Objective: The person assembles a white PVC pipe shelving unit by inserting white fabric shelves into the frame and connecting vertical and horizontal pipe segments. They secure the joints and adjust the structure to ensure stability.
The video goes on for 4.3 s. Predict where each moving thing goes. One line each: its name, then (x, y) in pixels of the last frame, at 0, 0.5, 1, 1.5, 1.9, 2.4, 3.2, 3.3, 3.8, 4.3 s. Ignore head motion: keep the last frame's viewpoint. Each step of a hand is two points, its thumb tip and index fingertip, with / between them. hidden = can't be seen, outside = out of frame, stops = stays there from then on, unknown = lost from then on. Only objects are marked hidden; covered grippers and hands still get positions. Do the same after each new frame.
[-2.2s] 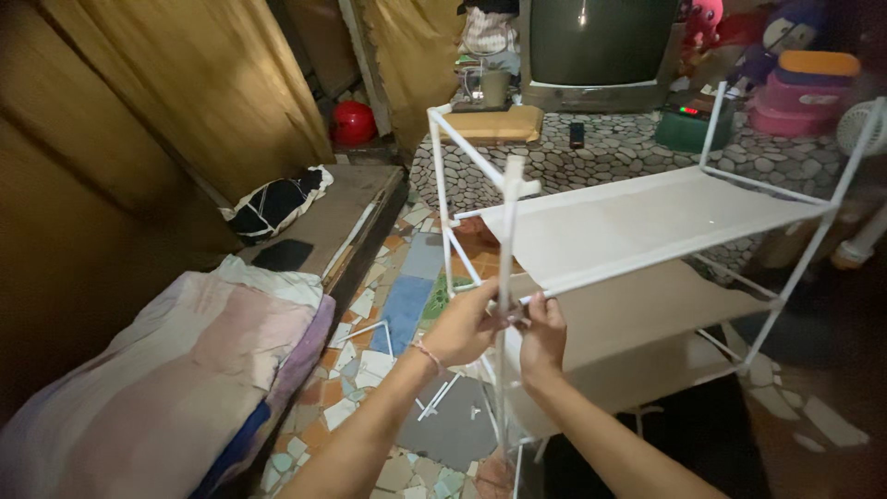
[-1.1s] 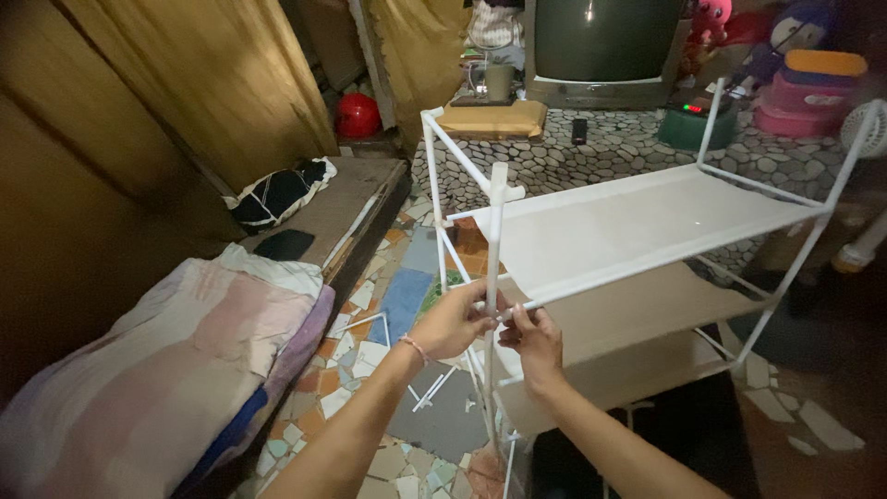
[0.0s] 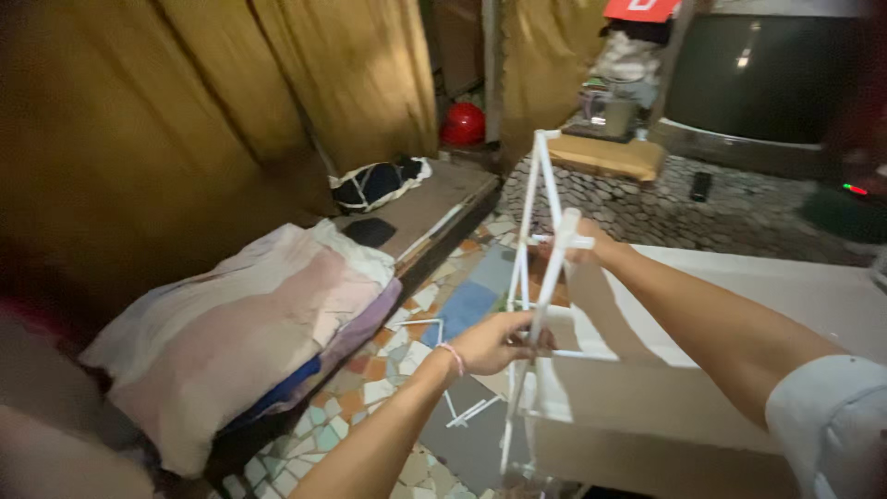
white pipe rack with fabric shelves: (714, 353) (697, 354) (696, 353) (697, 358) (698, 352) (696, 357) (698, 363) stops
right hand: (557, 241)/(558, 234) (541, 239)/(548, 240) (546, 241)/(548, 242) (542, 238)/(539, 240) (535, 241)/(542, 239) (541, 232)/(541, 236) (550, 241)/(540, 243) (551, 242)/(543, 243) stops

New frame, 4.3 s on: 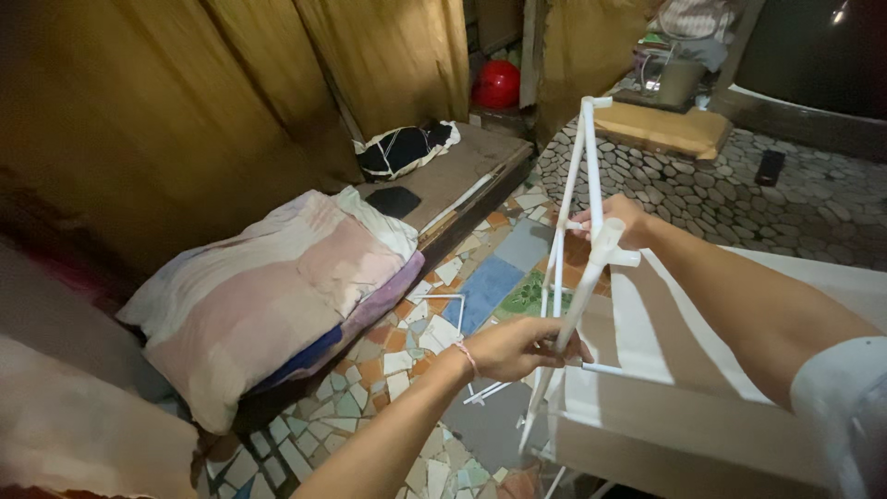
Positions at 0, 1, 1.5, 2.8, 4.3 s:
left hand: (560, 368)/(583, 357) (554, 360)/(575, 359) (559, 360)/(570, 359) (553, 365)/(577, 363) (542, 297)/(551, 275)

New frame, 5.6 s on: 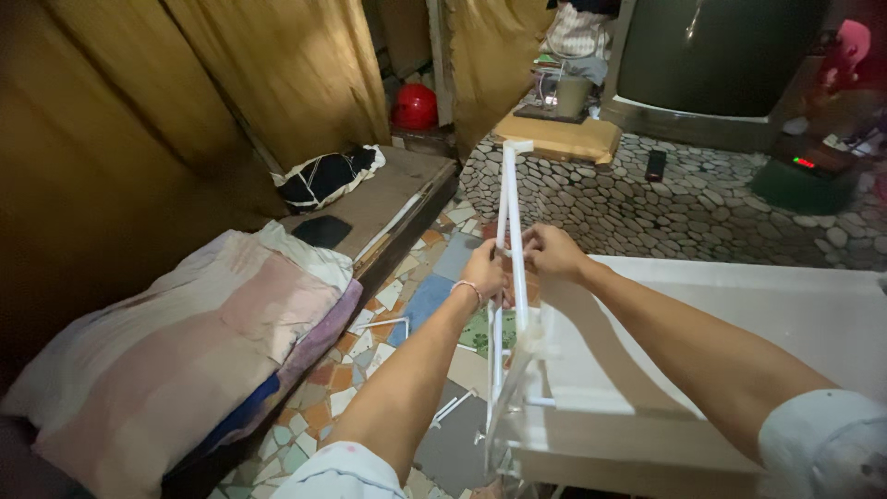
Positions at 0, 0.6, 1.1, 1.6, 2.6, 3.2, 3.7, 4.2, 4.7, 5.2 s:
white pipe rack with fabric shelves: (700, 374) (701, 381) (709, 380) (694, 360) (729, 376) (733, 392) (748, 394) (744, 393) (743, 398) (745, 390)
left hand: (500, 266)/(506, 249) (499, 263)/(508, 251) (506, 259)/(515, 254) (507, 320)/(508, 319) (499, 341)/(512, 332) (506, 332)/(516, 324) (523, 375)/(522, 347) (511, 368)/(519, 357) (515, 383)/(514, 366) (515, 373)/(518, 358)
right hand: (523, 255)/(521, 245) (533, 261)/(537, 262) (539, 261)/(544, 258) (555, 248)/(559, 246) (602, 295)/(595, 287) (536, 382)/(532, 349) (530, 365)/(525, 354) (530, 366)/(536, 360) (533, 376)/(529, 365) (536, 382)/(531, 372)

